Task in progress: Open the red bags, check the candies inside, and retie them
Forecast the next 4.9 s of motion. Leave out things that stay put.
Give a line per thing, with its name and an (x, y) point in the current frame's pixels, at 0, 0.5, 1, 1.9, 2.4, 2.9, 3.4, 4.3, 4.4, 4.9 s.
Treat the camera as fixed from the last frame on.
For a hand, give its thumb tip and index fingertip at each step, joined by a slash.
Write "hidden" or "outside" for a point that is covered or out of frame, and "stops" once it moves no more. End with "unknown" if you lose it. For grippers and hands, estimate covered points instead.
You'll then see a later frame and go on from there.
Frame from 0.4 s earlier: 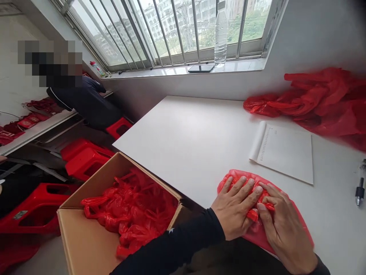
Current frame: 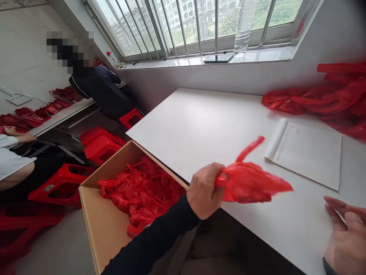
red plastic candy bag: (252, 182) (132, 206) hidden hidden hidden hidden hidden hidden hidden hidden
red plastic candy bag: (277, 101) (277, 101) (277, 101) (278, 88) (233, 131) (263, 160) (266, 171) (275, 179) (281, 181) (284, 179)
left hand: (221, 177)/(225, 176) (124, 199)/(121, 198) (203, 139)/(199, 128) (265, 99)/(261, 94) (234, 132)/(224, 124) (263, 167)/(264, 150) (263, 184)/(267, 188) (244, 162)/(243, 145) (256, 168)/(258, 152) (260, 170)/(246, 164)

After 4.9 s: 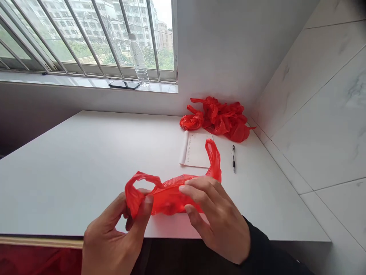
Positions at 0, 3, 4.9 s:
red plastic candy bag: (172, 196) (154, 202) (154, 211)
left hand: (152, 199)/(147, 196) (130, 182)/(141, 180) (141, 192)/(142, 176)
right hand: (196, 207)/(185, 193) (177, 198)/(171, 181) (198, 204)/(185, 190)

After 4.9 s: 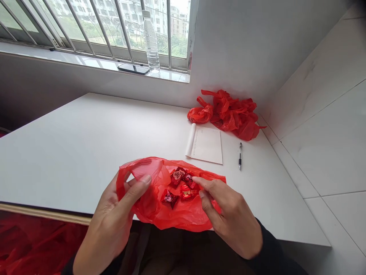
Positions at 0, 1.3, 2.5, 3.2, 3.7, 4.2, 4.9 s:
red plastic candy bag: (172, 194) (203, 202) (199, 203) (198, 203) (196, 199) (192, 191) (187, 194)
left hand: (151, 176)/(151, 161) (175, 188)/(174, 203) (199, 182)/(201, 205) (177, 203)/(195, 207) (179, 202)/(203, 190) (156, 204)/(168, 183) (183, 194)/(189, 177)
right hand: (205, 194)/(193, 179) (251, 186)/(245, 169) (221, 186)/(219, 186) (204, 183)/(189, 175) (208, 177)/(202, 178) (225, 170)/(226, 174) (202, 193)/(190, 179)

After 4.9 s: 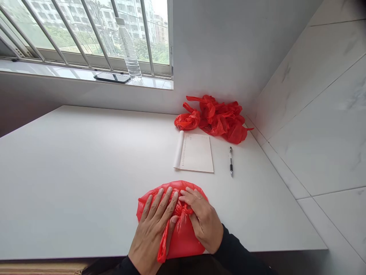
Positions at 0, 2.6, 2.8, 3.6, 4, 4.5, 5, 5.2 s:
red plastic candy bag: (186, 121) (186, 121) (186, 121) (190, 124) (195, 186) (192, 206) (190, 211) (193, 212)
right hand: (193, 213)/(179, 199) (197, 183)/(192, 181) (192, 157)/(189, 153) (193, 130)/(190, 123) (211, 185)/(207, 177) (224, 190)/(218, 178) (218, 199)/(214, 186) (212, 205)/(209, 187)

